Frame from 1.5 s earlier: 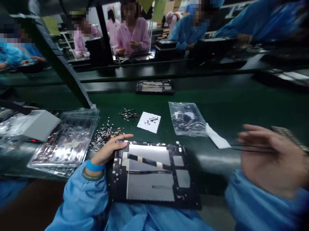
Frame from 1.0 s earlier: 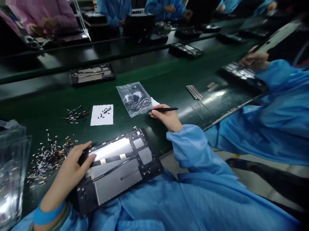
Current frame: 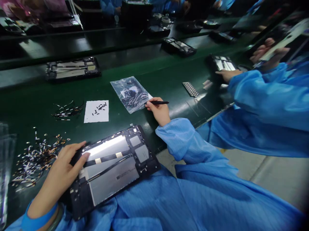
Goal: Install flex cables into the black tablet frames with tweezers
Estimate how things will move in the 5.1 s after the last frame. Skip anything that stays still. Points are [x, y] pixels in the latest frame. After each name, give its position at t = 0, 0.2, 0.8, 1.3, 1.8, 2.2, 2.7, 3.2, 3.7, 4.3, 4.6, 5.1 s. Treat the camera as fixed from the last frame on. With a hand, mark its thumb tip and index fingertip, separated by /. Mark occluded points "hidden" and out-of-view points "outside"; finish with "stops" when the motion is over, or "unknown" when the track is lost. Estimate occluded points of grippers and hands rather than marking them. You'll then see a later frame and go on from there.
black tweezers: [158, 103] [157, 102] [158, 103] [158, 102] [135, 114] [109, 128] [108, 130] [107, 131] [107, 131] [104, 134] [110, 126] [118, 128]
black tablet frame with screen: [111, 167] [111, 167] [112, 167] [111, 167] [112, 167] [107, 171] [106, 171] [106, 170] [106, 170] [105, 170] [107, 168] [109, 168]
left hand: [88, 154]/[86, 145] [88, 154]/[86, 146] [87, 154]/[85, 145] [86, 153]/[85, 146] [92, 152]/[93, 141] [102, 148]/[99, 148] [97, 147]/[99, 149] [97, 147]/[98, 150] [98, 148]/[99, 151] [100, 148]/[100, 151] [96, 147]/[96, 145] [81, 148]/[81, 143]
right hand: [146, 102]/[149, 102] [146, 102]/[149, 102] [147, 101]/[149, 101] [147, 100]/[149, 100] [123, 118]/[126, 117] [96, 135]/[102, 133] [98, 131]/[102, 133] [98, 131]/[102, 133] [97, 132]/[101, 134] [97, 133]/[102, 134] [101, 128]/[106, 130] [104, 137]/[106, 135]

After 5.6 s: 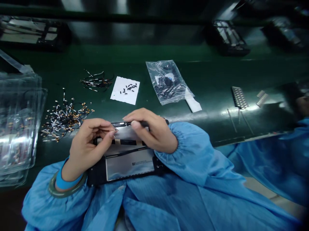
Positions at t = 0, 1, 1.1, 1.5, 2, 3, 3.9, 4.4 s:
black tweezers: [147, 123] [122, 143] [122, 143] [149, 100] [165, 91] [153, 107] [152, 107] [118, 131]
thin black flex cable: hidden hidden hidden hidden hidden hidden outside [107, 104]
left hand: [113, 134]/[109, 125] [115, 134]/[114, 126] [115, 134]/[114, 126] [82, 133]/[79, 126] [79, 138]/[79, 133] outside outside [108, 122]/[115, 120]
right hand: [134, 124]/[127, 124] [121, 134]/[119, 133] [122, 132]/[120, 132] [152, 99]/[149, 99] [170, 93]/[170, 95] [150, 106]/[149, 102] [148, 104]/[148, 102] [111, 123]/[101, 117]

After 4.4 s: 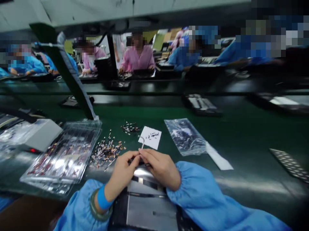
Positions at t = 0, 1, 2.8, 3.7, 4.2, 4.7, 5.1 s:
black tweezers: [147, 164] [161, 153] [182, 162] [177, 168] [175, 167] [158, 182] [158, 183]
black tablet frame with screen: [150, 200] [150, 200] [150, 200] [150, 200] [150, 200] [152, 190] [154, 192]
thin black flex cable: [142, 144] [144, 142] [164, 156] hidden hidden hidden hidden
left hand: [141, 156]/[145, 157] [145, 155]/[144, 153] [33, 229]/outside unknown
right hand: [144, 157]/[138, 151] [147, 150]/[145, 145] [167, 161]/[167, 156] [168, 164]/[166, 159] [168, 162]/[165, 158] [164, 171]/[157, 166] [158, 175]/[157, 168]

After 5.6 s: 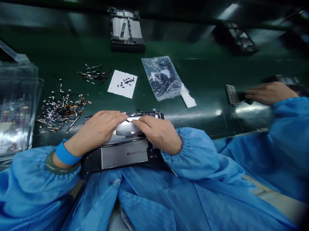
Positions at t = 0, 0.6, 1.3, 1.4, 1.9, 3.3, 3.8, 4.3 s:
black tweezers: [135, 134] [140, 133] [173, 128] [174, 127] [174, 125] [177, 124] [177, 124] hidden
black tablet frame with screen: [125, 142] [125, 141] [128, 140] [127, 138] [120, 133] [47, 52] hidden hidden
black foam pad: hidden hidden [134, 162] [135, 161] [135, 157] [131, 140] [134, 138] [164, 151]
thin black flex cable: hidden hidden [135, 119] [133, 118] [124, 109] hidden hidden hidden
left hand: [116, 125]/[127, 118] [115, 126]/[128, 121] [123, 119]/[121, 111] [123, 115]/[118, 115] [115, 102]/[104, 113] [114, 99]/[105, 110] unknown
right hand: [141, 124]/[134, 122] [143, 124]/[136, 120] [167, 122]/[163, 117] [166, 126]/[164, 127] [163, 125]/[161, 131] [167, 121]/[157, 128] [166, 122]/[156, 127] [165, 124]/[157, 126]

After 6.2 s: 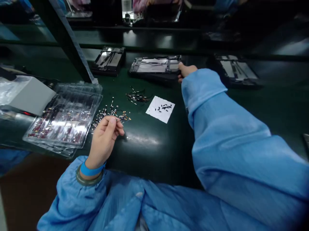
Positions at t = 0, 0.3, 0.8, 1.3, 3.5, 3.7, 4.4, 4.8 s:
black tweezers: hidden [149, 90] [147, 124] [200, 98] [268, 141] [240, 133] [234, 128] [234, 128]
black foam pad: [157, 77] [149, 74] [149, 74] [149, 74] [149, 74] [149, 74] hidden hidden
black tablet frame with screen: [237, 69] [237, 69] [237, 69] [237, 69] hidden [160, 153] [166, 153] [166, 153]
left hand: [115, 118]/[118, 122] [122, 120]/[125, 126] [134, 129]/[134, 137] [134, 127]/[134, 134] unknown
right hand: [159, 67]/[163, 74] [134, 98]/[141, 99] [130, 138]/[136, 134] [196, 106]/[196, 108] [250, 131]/[235, 131] [219, 126]/[221, 125] [216, 121]/[214, 121] [215, 123]/[215, 122]

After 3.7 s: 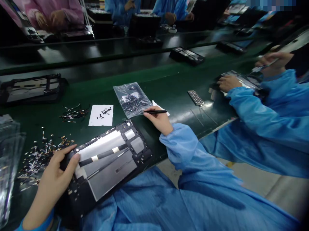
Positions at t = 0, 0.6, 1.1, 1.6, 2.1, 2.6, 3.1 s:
black tweezers: [156, 112] [154, 109] [153, 110] [138, 119] [106, 136] [116, 122] [115, 126]
left hand: [78, 154]/[75, 147] [84, 157]/[87, 150] [84, 156]/[88, 150] [94, 154]/[92, 144] [105, 156]/[98, 162] [96, 157]/[85, 151] [82, 163]/[77, 161]
right hand: [143, 114]/[146, 111] [142, 109]/[144, 110] [142, 111]/[144, 110] [123, 125]/[127, 124] [95, 141]/[103, 142] [100, 130]/[108, 130] [103, 134]/[106, 134]

